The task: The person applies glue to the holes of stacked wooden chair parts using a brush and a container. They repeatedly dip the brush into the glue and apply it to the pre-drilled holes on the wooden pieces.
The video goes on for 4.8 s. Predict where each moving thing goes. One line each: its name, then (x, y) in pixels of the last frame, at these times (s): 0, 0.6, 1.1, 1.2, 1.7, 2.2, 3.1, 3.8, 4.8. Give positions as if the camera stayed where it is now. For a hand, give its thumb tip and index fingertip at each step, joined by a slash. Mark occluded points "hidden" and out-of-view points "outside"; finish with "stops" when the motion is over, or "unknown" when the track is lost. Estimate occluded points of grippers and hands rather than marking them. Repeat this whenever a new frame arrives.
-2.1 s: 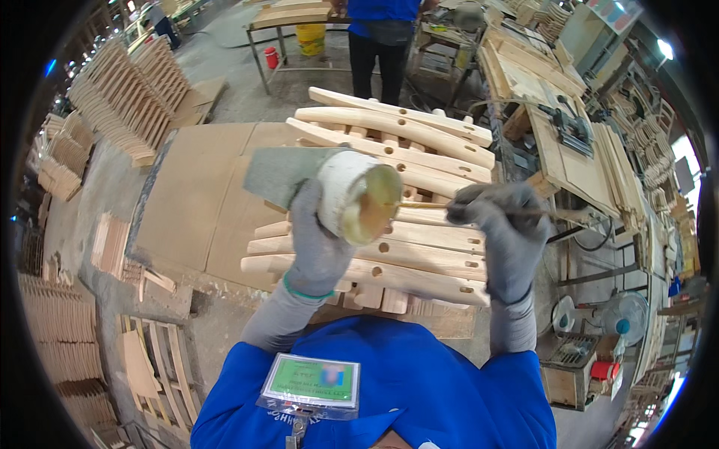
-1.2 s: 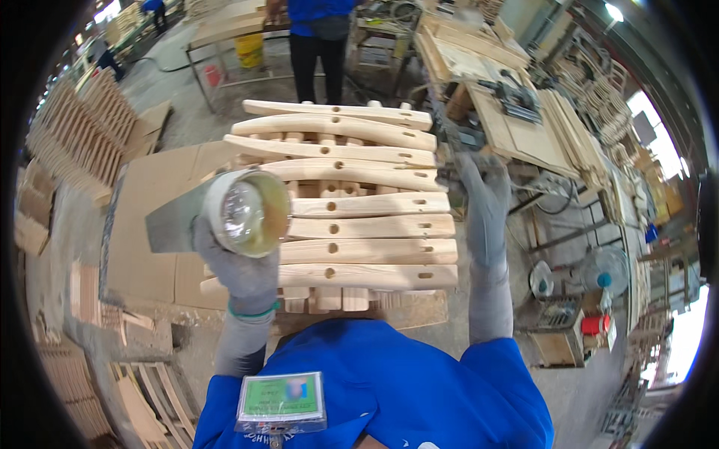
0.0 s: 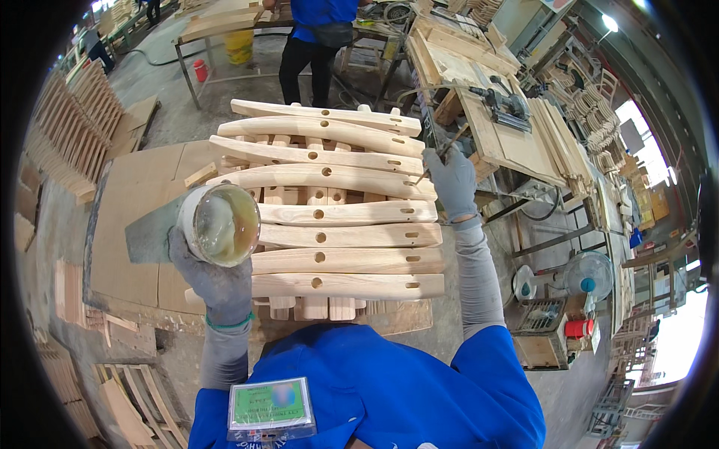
white glue cup with grey flap: (200, 227) (261, 215) (234, 241) (215, 238) (207, 232) (192, 240) (232, 277) (226, 277) (249, 244)
thin glue brush stick: (440, 156) (421, 230) (357, 308) (348, 325) (358, 238) (349, 200) (375, 310) (358, 331) (347, 226)
left hand: (176, 233)/(195, 198) (223, 212)/(254, 182) (199, 254)/(230, 201) (200, 260)/(213, 207) (192, 250)/(200, 213) (166, 246)/(183, 214) (206, 282)/(231, 236) (216, 296)/(223, 251) (229, 240)/(245, 217)
right hand: (427, 153)/(436, 157) (416, 230)/(427, 220) (342, 316)/(350, 310) (346, 340)/(357, 331) (367, 234)/(372, 231) (327, 205)/(339, 206) (337, 313)/(346, 297) (368, 334)/(373, 318) (325, 238)/(335, 232)

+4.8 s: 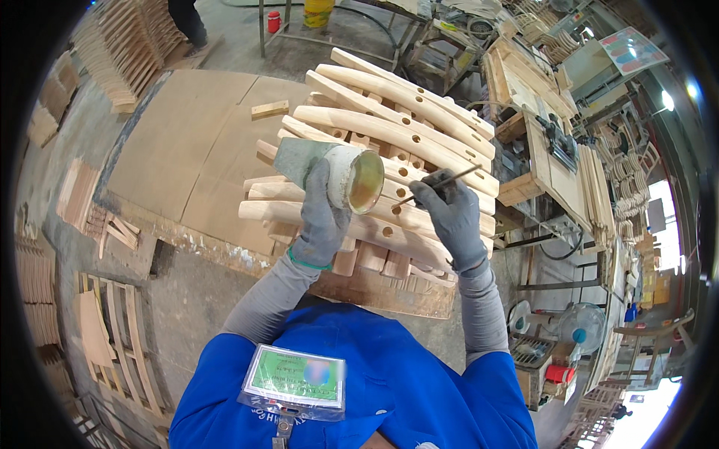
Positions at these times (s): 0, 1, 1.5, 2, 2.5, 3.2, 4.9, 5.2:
white glue cup with grey flap: (335, 174) (334, 194) (335, 169) (334, 172) (358, 183) (479, 243) (338, 151) (337, 153)
thin glue brush stick: (438, 185) (437, 282) (444, 216) (425, 219) (504, 251) (563, 309) (512, 194) (504, 184)
left hand: (317, 164)/(338, 148) (285, 180)/(345, 152) (312, 162)/(334, 146) (313, 164)/(334, 146) (335, 170)/(362, 152) (468, 255)/(472, 180) (319, 143)/(341, 130) (315, 145)/(337, 132)
right hand: (417, 189)/(423, 188) (425, 294)/(442, 283) (423, 212)/(427, 216) (400, 223)/(416, 222) (482, 251)/(493, 236) (543, 306)/(559, 298) (518, 183)/(512, 187) (498, 175)/(500, 180)

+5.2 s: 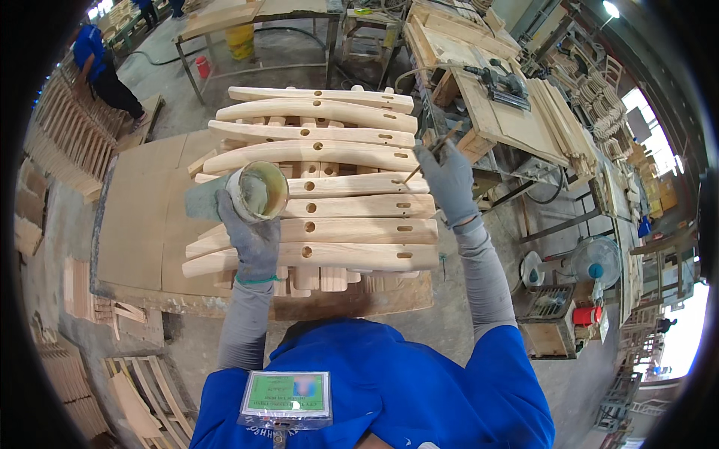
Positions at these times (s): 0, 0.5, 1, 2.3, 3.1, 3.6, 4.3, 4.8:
white glue cup with grey flap: (243, 193) (244, 194) (287, 196) (281, 199) (226, 206) (229, 205) (254, 206) (309, 209)
thin glue brush stick: (429, 157) (420, 157) (463, 209) (415, 280) (455, 190) (437, 180) (489, 212) (453, 249)
left hand: (219, 195)/(238, 173) (224, 194)/(241, 173) (257, 189)/(292, 165) (262, 216)/(263, 171) (206, 207)/(217, 188) (207, 209)/(221, 189) (231, 211)/(257, 187) (271, 202)/(315, 167)
right hand: (417, 150)/(425, 154) (411, 151)/(417, 148) (454, 207)/(456, 196) (420, 293)/(428, 285) (455, 180)/(454, 182) (419, 177)/(432, 178) (464, 210)/(471, 201) (413, 249)/(439, 234)

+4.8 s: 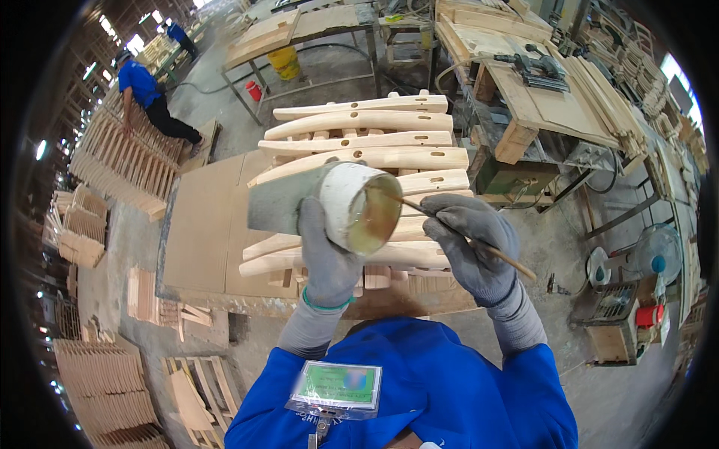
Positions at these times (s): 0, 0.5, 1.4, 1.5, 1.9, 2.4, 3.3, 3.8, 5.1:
white glue cup with grey flap: (335, 205) (426, 192) (625, 312) (635, 322) (659, 324) (682, 290) (678, 285) (661, 313) outside
thin glue brush stick: (463, 233) (507, 287) (605, 411) (600, 429) (597, 438) (646, 390) hidden hidden (639, 229)
flat glue-stained wooden slat: hidden hidden hidden hidden hidden hidden (661, 311) (689, 275) (632, 219)
left hand: (300, 201)/(339, 170) (430, 213)/(419, 170) (613, 350)/(630, 326) (622, 359)/(637, 338) (652, 349)/(658, 338) (685, 283)/(685, 286) (680, 279)/(679, 276) (662, 314)/(662, 301) outside
right hand: (425, 236)/(445, 218) (494, 303)/(497, 280) (604, 404)/(615, 396) (601, 422)/(611, 417) (600, 427)/(604, 429) (647, 382)/(649, 383) (656, 323)/(657, 321) (687, 292)/(688, 289) (633, 215)/(636, 207)

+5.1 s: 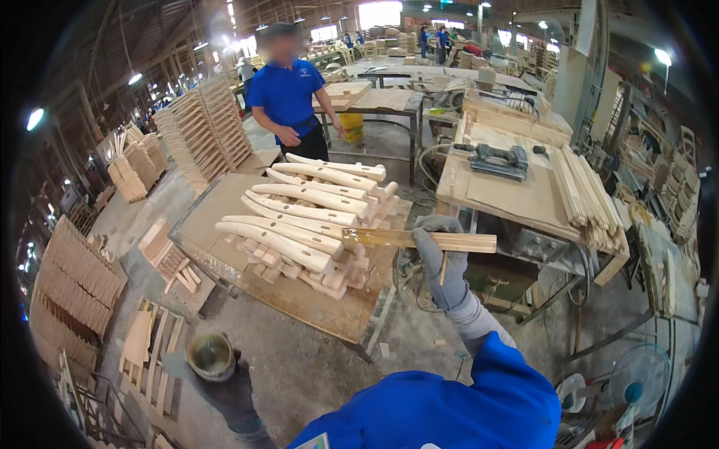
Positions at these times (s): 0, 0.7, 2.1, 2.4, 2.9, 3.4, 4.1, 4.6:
white glue cup with grey flap: (204, 358) (207, 203) (258, 168) (243, 156) (225, 141) (227, 135) (224, 134) (217, 137)
thin glue brush stick: (445, 260) (215, 214) (215, 177) (221, 139) (212, 148) (211, 145) (218, 130) (212, 133)
flat glue-stained wooden slat: (418, 239) (222, 229) (219, 201) (214, 169) (206, 175) (204, 174) (212, 158) (201, 175)
left hand: (226, 363)/(198, 340) (200, 205)/(221, 191) (258, 147)/(270, 158) (242, 137)/(256, 145) (219, 126)/(234, 126) (218, 124)/(235, 121) (214, 123)/(231, 120) (206, 131)/(224, 122)
right hand: (420, 235)/(425, 229) (226, 226)/(207, 224) (219, 201)/(215, 190) (212, 173)/(207, 161) (209, 180)/(201, 168) (206, 177)/(197, 167) (216, 162)/(205, 149) (200, 179)/(194, 163)

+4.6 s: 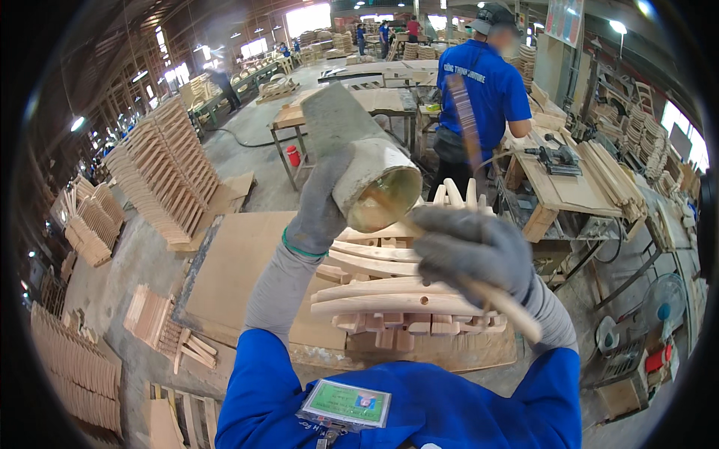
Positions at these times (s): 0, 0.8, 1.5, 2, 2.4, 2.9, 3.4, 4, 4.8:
white glue cup with grey flap: (366, 168) (376, 188) (348, 197) (386, 277) (357, 266) (383, 264) (370, 264) (376, 265) (380, 260)
thin glue brush stick: (476, 168) (469, 212) (466, 276) (464, 274) (463, 280) (475, 307) (454, 326) (490, 296) (534, 267)
flat glue-stained wooden slat: (466, 273) (457, 267) (426, 301) (446, 275) (323, 255) (331, 270) (315, 282) (326, 278) (335, 272)
left hand: (334, 155)/(370, 135) (349, 172)/(385, 162) (317, 193)/(350, 176) (351, 256)/(404, 249) (330, 252)/(378, 241) (355, 265)/(385, 245) (349, 269)/(367, 249) (360, 270)/(370, 251) (364, 259)/(373, 248)
right hand: (421, 277)/(413, 247) (453, 272)/(437, 260) (428, 322)/(417, 311) (448, 272)/(443, 264) (473, 288)/(467, 269) (467, 312)/(476, 300) (455, 332)/(467, 324) (506, 288)/(498, 287) (537, 255)/(537, 261)

